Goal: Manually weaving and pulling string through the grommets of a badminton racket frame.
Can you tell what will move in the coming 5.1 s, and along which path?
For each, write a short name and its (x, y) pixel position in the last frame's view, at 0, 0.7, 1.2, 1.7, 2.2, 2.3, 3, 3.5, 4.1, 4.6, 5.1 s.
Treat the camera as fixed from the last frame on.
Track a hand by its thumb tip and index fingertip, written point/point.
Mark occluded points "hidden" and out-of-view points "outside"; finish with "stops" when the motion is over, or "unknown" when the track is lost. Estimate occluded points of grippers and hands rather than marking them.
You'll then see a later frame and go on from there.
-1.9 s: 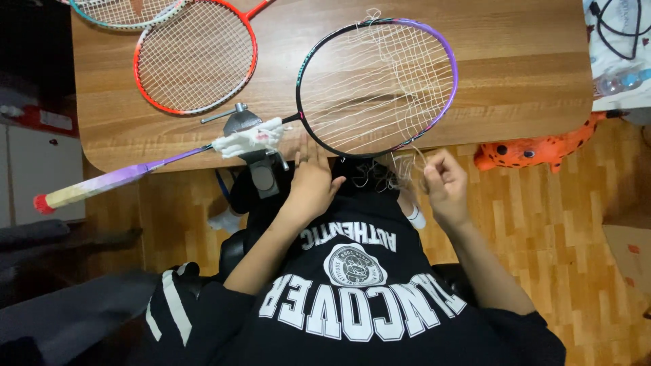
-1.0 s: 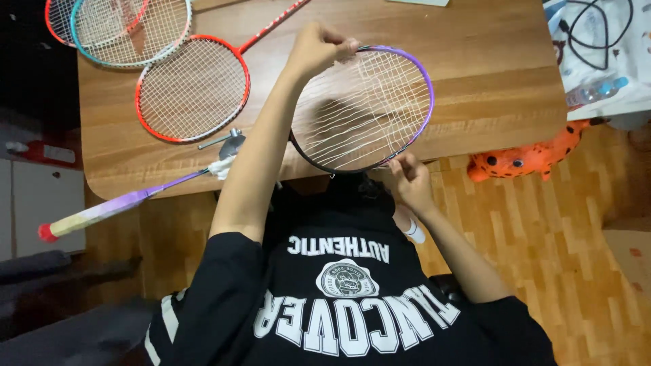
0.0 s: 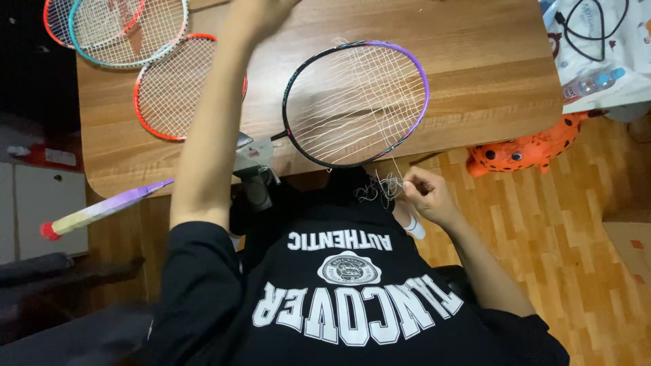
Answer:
white racket string: (384, 153) (377, 124) (386, 139) (386, 141) (387, 143) (387, 144) (386, 146) (384, 133) (365, 41) (356, 33) (355, 32)
right hand: (402, 184)/(404, 192) (400, 177)/(400, 178) (417, 173)/(414, 183) (417, 173)/(414, 183) (409, 177)/(408, 189) (411, 183)/(412, 191) (411, 192)/(416, 199) (410, 171)/(412, 165) (361, 54)/(368, 46) (351, 44)/(355, 39) (357, 41)/(353, 34)

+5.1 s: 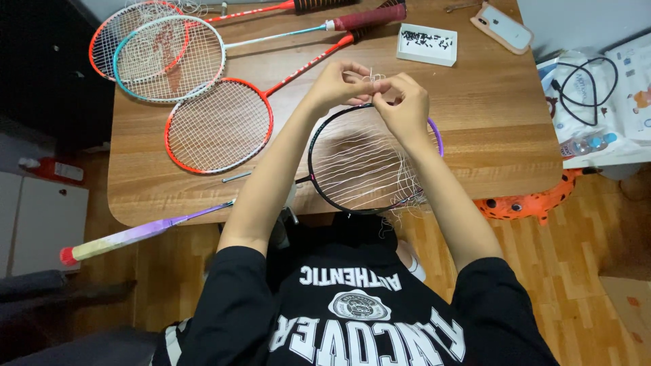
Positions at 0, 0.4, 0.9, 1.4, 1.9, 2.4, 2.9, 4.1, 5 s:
white racket string: (375, 86) (377, 93) (369, 92) (378, 95) (377, 96) (377, 95) (392, 157) (402, 215) (407, 229)
left hand: (374, 85)/(369, 76) (371, 85)/(365, 78) (344, 64)/(348, 54) (366, 84)/(383, 80) (367, 92)/(369, 91) (345, 64)/(343, 68) (336, 86)/(342, 83) (410, 232)/(416, 245) (400, 246)/(402, 253)
right hand: (377, 95)/(375, 89) (377, 96)/(376, 96) (376, 98)/(377, 99) (384, 99)/(381, 98) (391, 102)/(385, 101) (394, 101)/(388, 100) (417, 148)/(422, 155) (430, 282)/(439, 273) (413, 265)/(415, 265)

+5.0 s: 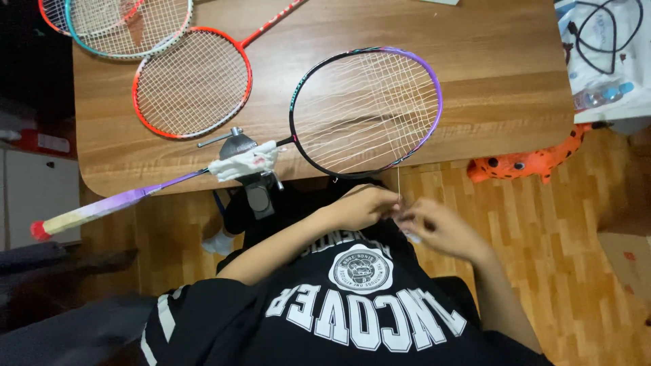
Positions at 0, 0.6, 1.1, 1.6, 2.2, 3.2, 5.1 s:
white racket string: (399, 188) (394, 178) (389, 182) (391, 180) (395, 171) (374, 190) hidden
left hand: (391, 205)/(394, 213) (383, 201)/(381, 203) (372, 174)/(375, 168) (375, 156)/(372, 156) (374, 165)/(371, 163) (353, 179)/(361, 188) unknown
right hand: (406, 224)/(408, 225) (397, 162)/(389, 164) (399, 167)/(394, 183) (396, 158)/(392, 173) (421, 160)/(424, 148) (409, 243)/(406, 252) unknown

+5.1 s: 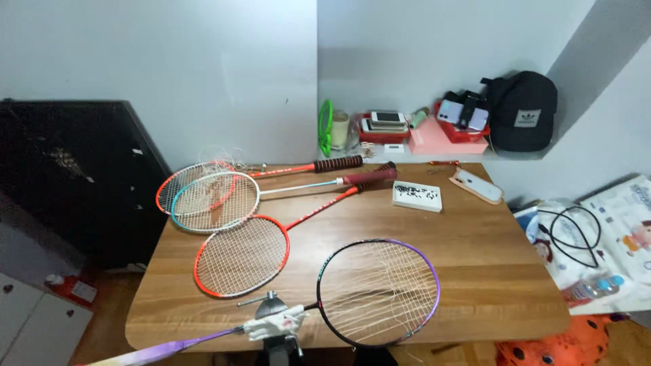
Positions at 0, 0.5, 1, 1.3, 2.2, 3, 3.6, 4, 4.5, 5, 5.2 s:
white racket string: hidden hidden (403, 327) (387, 349) (391, 341) (403, 333) (403, 333) (401, 336) (397, 336) (389, 326) (392, 325)

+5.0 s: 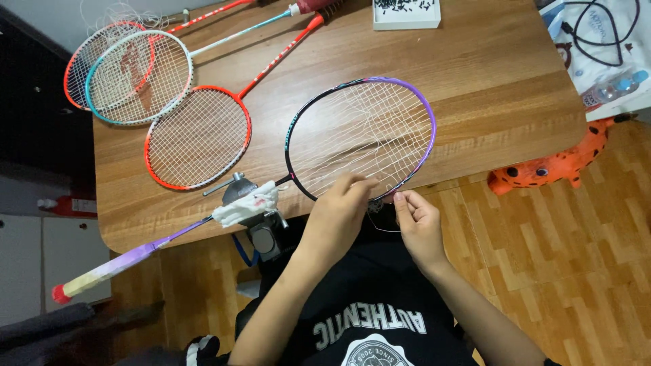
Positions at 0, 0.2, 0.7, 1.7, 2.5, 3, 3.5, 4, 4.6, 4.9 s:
white racket string: (379, 208) (384, 205) (377, 187) (381, 203) (376, 205) (380, 207) (376, 211) (377, 210) (380, 211) (382, 208)
left hand: (364, 194)/(375, 185) (380, 186)/(387, 183) (353, 152)/(353, 151) (315, 103)/(333, 86) (316, 100)/(330, 84) (320, 101)/(330, 89) (318, 102)/(331, 88) (318, 103)/(331, 88) (319, 103)/(332, 91) (334, 81)/(337, 84)
right hand: (398, 194)/(383, 203) (395, 190)/(381, 200) (380, 184)/(395, 172) (346, 102)/(354, 108) (354, 107)/(360, 107) (352, 101)/(359, 104) (350, 102)/(357, 106) (350, 103)/(355, 106) (345, 98)/(351, 101) (344, 94)/(350, 98)

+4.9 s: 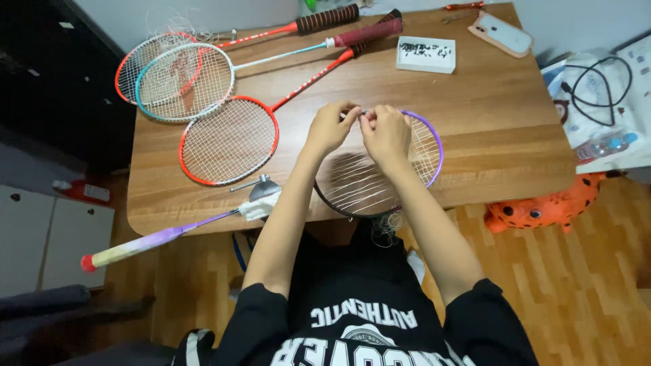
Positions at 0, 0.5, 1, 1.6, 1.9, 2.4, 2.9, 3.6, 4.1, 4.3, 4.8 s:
white racket string: (387, 226) (394, 226) (405, 211) (382, 235) (380, 249) (361, 229) (365, 221) (370, 224) (370, 215) (400, 227) (412, 217)
left hand: (358, 108)/(359, 111) (349, 103)/(351, 116) (341, 170)/(350, 171) (358, 266)/(373, 267) (359, 342)/(381, 348) (344, 232)/(339, 235) (366, 200)/(373, 214) (345, 188)/(353, 204) stops
right hand: (364, 120)/(369, 124) (354, 120)/(364, 102) (372, 230)/(364, 241) (405, 211)/(392, 206) (362, 183)/(360, 185) (383, 209)/(382, 202) (370, 259)/(364, 258) (397, 262)/(408, 262) (465, 256)/(450, 260) (478, 237)/(470, 247) (513, 243)/(497, 245)

